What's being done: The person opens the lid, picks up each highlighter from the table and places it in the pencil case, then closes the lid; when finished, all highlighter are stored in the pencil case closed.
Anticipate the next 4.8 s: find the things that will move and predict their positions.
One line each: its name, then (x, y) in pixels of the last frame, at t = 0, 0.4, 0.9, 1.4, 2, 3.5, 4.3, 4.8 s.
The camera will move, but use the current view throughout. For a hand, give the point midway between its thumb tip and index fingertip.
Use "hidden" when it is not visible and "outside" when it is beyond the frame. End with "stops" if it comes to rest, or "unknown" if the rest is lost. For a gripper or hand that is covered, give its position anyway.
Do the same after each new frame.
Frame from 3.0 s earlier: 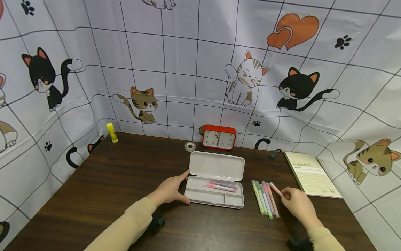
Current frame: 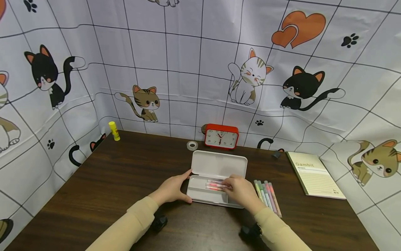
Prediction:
coral highlighter: (275, 199) (275, 199) hidden hidden (276, 200) (281, 197) (269, 191) (255, 187)
right hand: (220, 187) (227, 187) (242, 188) (255, 190) (269, 196) (280, 200) (267, 191) (253, 188)

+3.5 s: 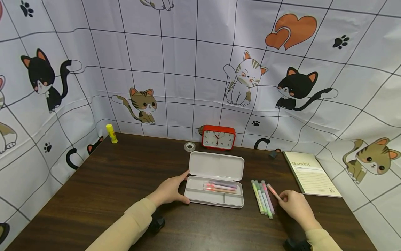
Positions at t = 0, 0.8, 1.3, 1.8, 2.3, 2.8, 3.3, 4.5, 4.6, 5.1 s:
coral highlighter: (277, 196) (265, 190) (251, 186) (236, 185) (224, 186) stops
right hand: (277, 199) (263, 191) (250, 188) (237, 187) (226, 187) (220, 188) (224, 186) (250, 190) (253, 190) (263, 192)

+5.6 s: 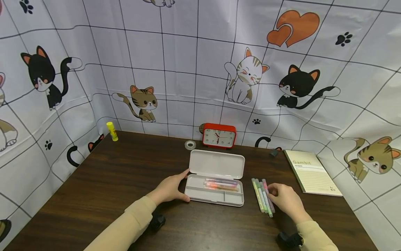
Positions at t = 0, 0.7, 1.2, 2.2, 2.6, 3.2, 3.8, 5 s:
pink highlighter: (269, 196) (272, 192) (273, 190) (258, 187) (249, 188) (231, 189) (216, 190) (208, 192)
right hand: (264, 192) (272, 195) (273, 193) (258, 189) (248, 190) (231, 190) (214, 191) (216, 191)

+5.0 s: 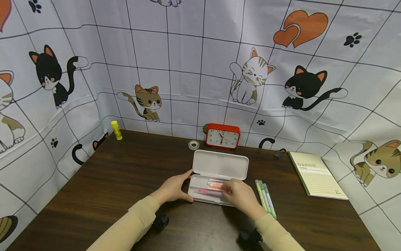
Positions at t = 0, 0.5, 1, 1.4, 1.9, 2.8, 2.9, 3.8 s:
right hand: (219, 191) (219, 191) (229, 191) (240, 191) (256, 192) (267, 197) (268, 197) (274, 198)

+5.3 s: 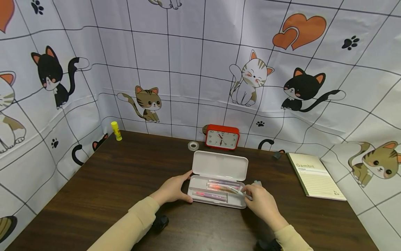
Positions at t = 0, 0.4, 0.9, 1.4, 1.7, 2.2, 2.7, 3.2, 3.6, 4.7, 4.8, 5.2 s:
gray-green highlighter: (239, 192) (228, 193) (216, 193) (208, 193) stops
right hand: (241, 195) (229, 195) (217, 194) (207, 191) (213, 190) (225, 190) (238, 191) (253, 193) (260, 196) (268, 199) stops

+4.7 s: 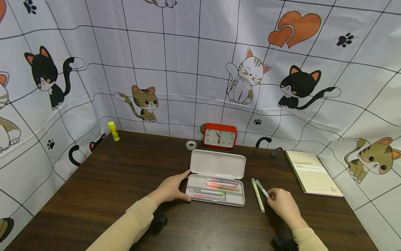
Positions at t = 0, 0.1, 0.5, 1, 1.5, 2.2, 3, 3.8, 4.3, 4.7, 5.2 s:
green highlighter: (266, 193) (266, 192) (266, 190) (258, 188) (245, 189) (227, 190) (211, 193) stops
right hand: (265, 197) (267, 197) (267, 194) (259, 191) (246, 191) (226, 191) (209, 192) (215, 190) (229, 191) (240, 191) (253, 192)

